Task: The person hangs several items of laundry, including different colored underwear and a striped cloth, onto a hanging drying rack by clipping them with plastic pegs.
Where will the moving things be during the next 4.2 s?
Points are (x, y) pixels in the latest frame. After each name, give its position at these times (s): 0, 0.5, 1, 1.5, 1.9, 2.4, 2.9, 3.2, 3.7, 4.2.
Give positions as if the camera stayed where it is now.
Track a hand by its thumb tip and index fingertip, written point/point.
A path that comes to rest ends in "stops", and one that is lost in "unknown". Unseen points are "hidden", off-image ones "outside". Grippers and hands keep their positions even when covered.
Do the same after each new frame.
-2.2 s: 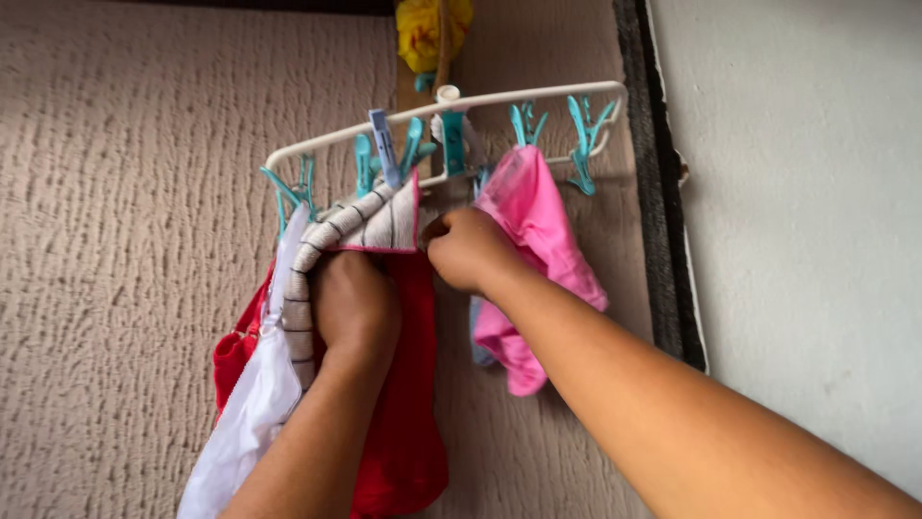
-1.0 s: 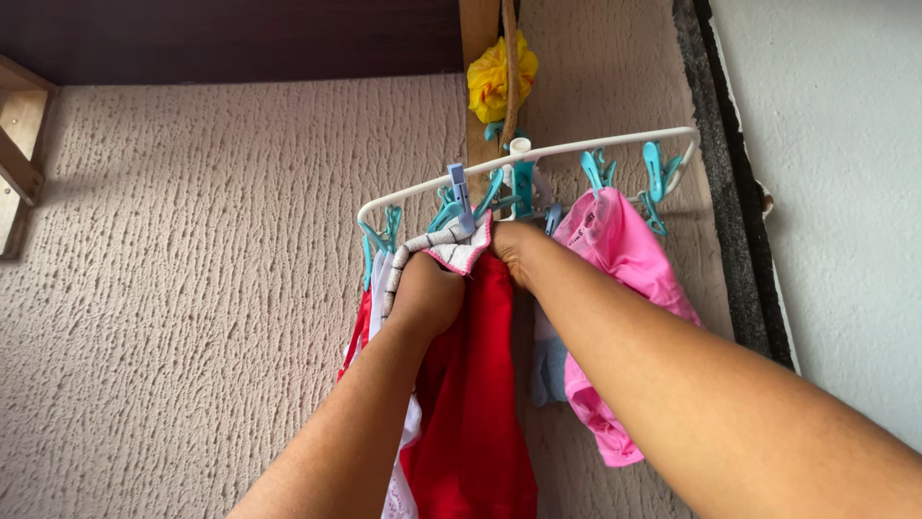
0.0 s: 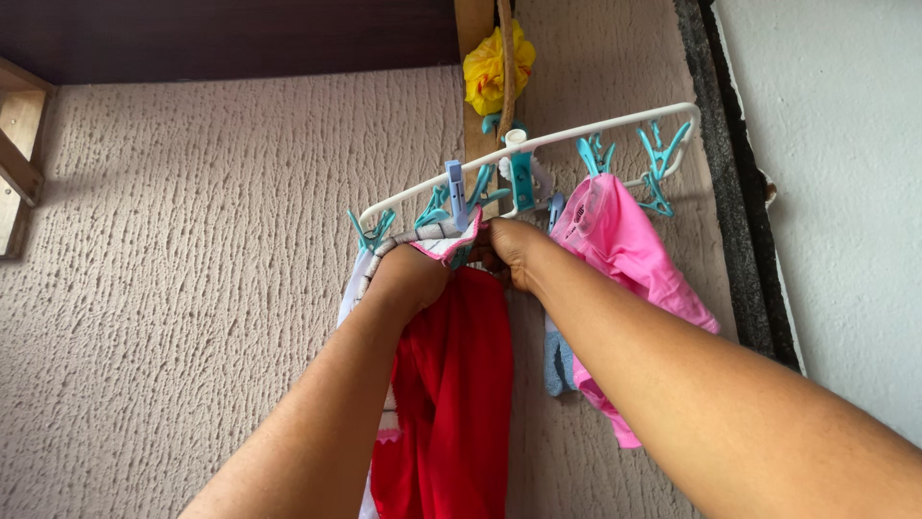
red underwear: (449, 392) (461, 393) (445, 354) (445, 354) (477, 361) (455, 408) (460, 461) stops
white striped cloth with pink trim: (436, 241) (436, 241) (484, 329) (556, 392) (563, 408) (547, 403) (536, 390) (534, 369) (534, 369) (505, 376)
light pink underwear: (619, 271) (619, 271) (619, 271) (619, 271) (619, 271) (619, 271) (619, 271) (631, 293) (568, 315) (640, 385)
white drying rack with teal pegs: (521, 173) (521, 173) (521, 173) (521, 173) (521, 173) (521, 173) (521, 173) (530, 177) (500, 178) (515, 185)
left hand: (445, 256)/(456, 252) (454, 249)/(457, 250) (606, 371)/(543, 307) (518, 365)/(494, 329) (491, 372)/(455, 341) (419, 439)/(397, 410) (420, 362)/(431, 377) (395, 258)/(372, 230) (338, 203)/(342, 193) (338, 265)/(332, 247)
right hand: (465, 227)/(464, 243) (469, 240)/(466, 250) (538, 294)/(526, 303) (566, 346)/(542, 347) (581, 358)/(547, 351) (556, 427)/(525, 413) (573, 452)/(545, 461) (705, 250)/(690, 266) (620, 379)/(616, 385) outside

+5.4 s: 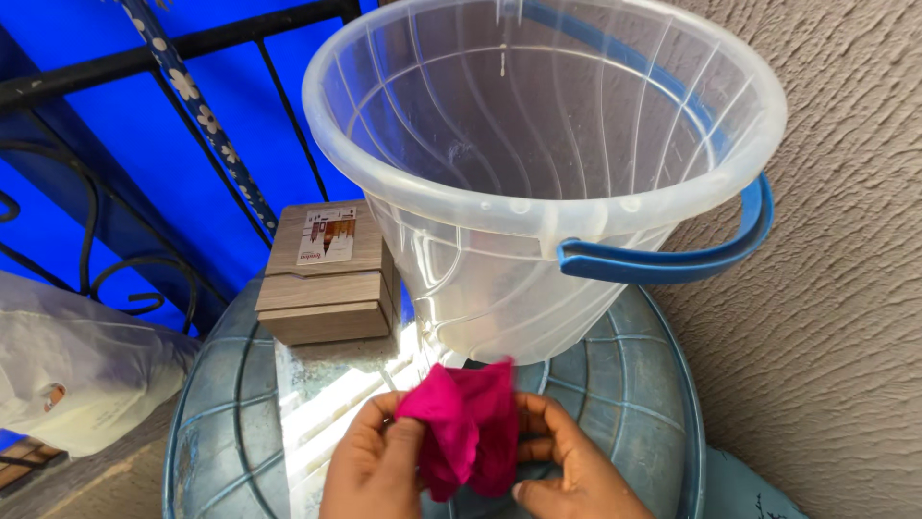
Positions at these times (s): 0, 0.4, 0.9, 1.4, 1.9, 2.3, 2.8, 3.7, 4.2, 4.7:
magenta lace underwear: (464, 428) (487, 421) (909, 381) hidden hidden hidden hidden hidden hidden hidden
left hand: (416, 413)/(420, 399) (392, 378)/(424, 353) (640, 316)/(690, 307) unknown
right hand: (513, 484)/(503, 409) (572, 460)/(530, 409) outside unknown

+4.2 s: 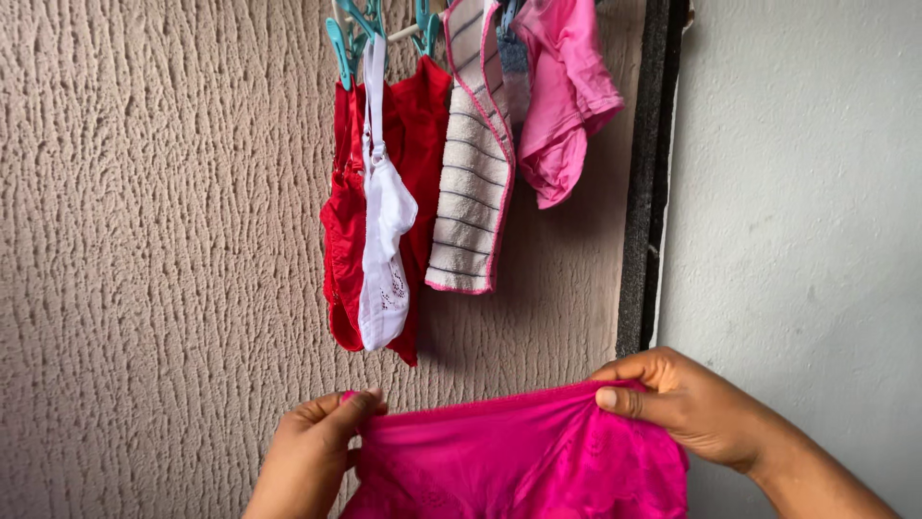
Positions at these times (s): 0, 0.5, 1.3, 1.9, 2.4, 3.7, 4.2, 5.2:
magenta lace underwear: (516, 458) (525, 439) (648, 452) (647, 424) (606, 378) (507, 389) (500, 387) (536, 378)
left hand: (372, 395)/(385, 414) (337, 351)/(359, 373) (565, 450)/(571, 445) (490, 430)/(442, 462) (394, 336)/(374, 348) (354, 326)/(334, 321) (320, 312)/(314, 313) (356, 307)/(359, 319)
right hand: (599, 399)/(571, 406) (694, 313)/(678, 359) (612, 399)/(612, 408) (766, 265)/(783, 314) (820, 244)/(801, 296) (668, 319)/(668, 288) (667, 322)/(676, 311) (699, 261)/(679, 277)

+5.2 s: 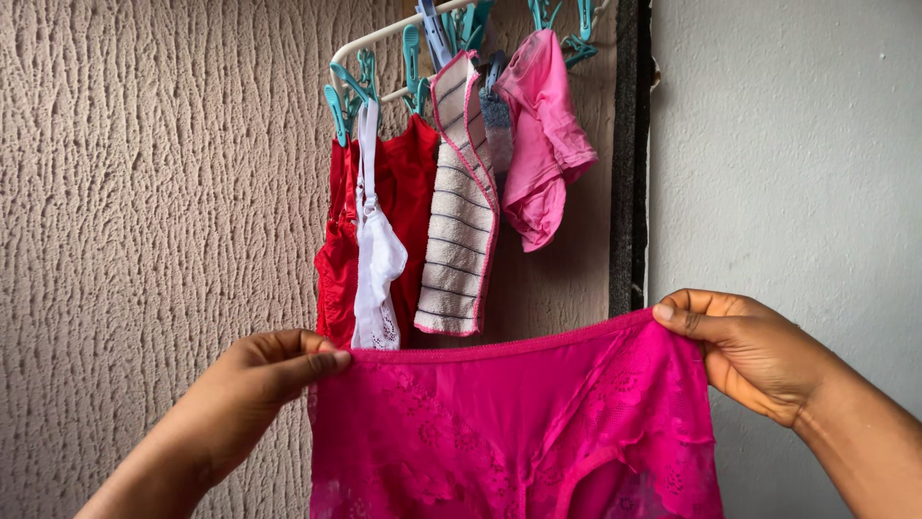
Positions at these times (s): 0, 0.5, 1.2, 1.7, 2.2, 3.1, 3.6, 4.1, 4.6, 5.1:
magenta lace underwear: (516, 425) (546, 462) (519, 461) (565, 452) (534, 425) (587, 422) (607, 407) (658, 329) (636, 181) (609, 132)
left hand: (340, 358)/(343, 368) (442, 412)/(451, 421) (513, 369)/(517, 392) (537, 368)/(551, 386) (511, 326)/(527, 346) (491, 355)/(508, 371) (607, 353)/(580, 371) (654, 223)/(637, 235) (652, 54)/(633, 58) (604, 9)/(593, 14)
right hand: (666, 307)/(649, 321) (600, 365)/(598, 371) (532, 386)/(510, 396) (634, 396)/(549, 419) (590, 458)/(587, 411) (631, 325)/(620, 328) (609, 299)/(598, 301) (700, 211)/(687, 223) (706, 47)/(691, 67) outside

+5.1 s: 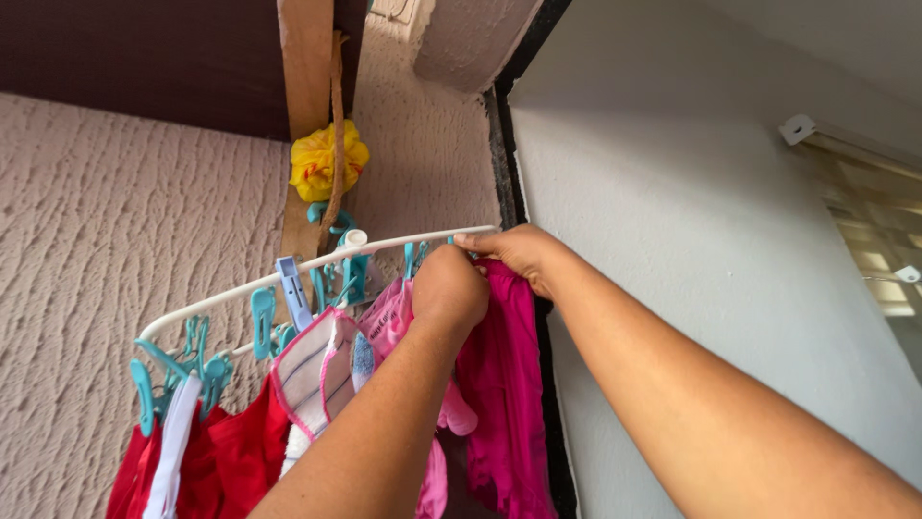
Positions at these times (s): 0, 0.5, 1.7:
magenta lace underwear: (504, 382) (479, 408) (483, 426)
left hand: (479, 270)/(470, 272) (468, 295)/(448, 285) outside
right hand: (462, 238)/(463, 253) (465, 241)/(459, 247) (501, 463)/(497, 455)

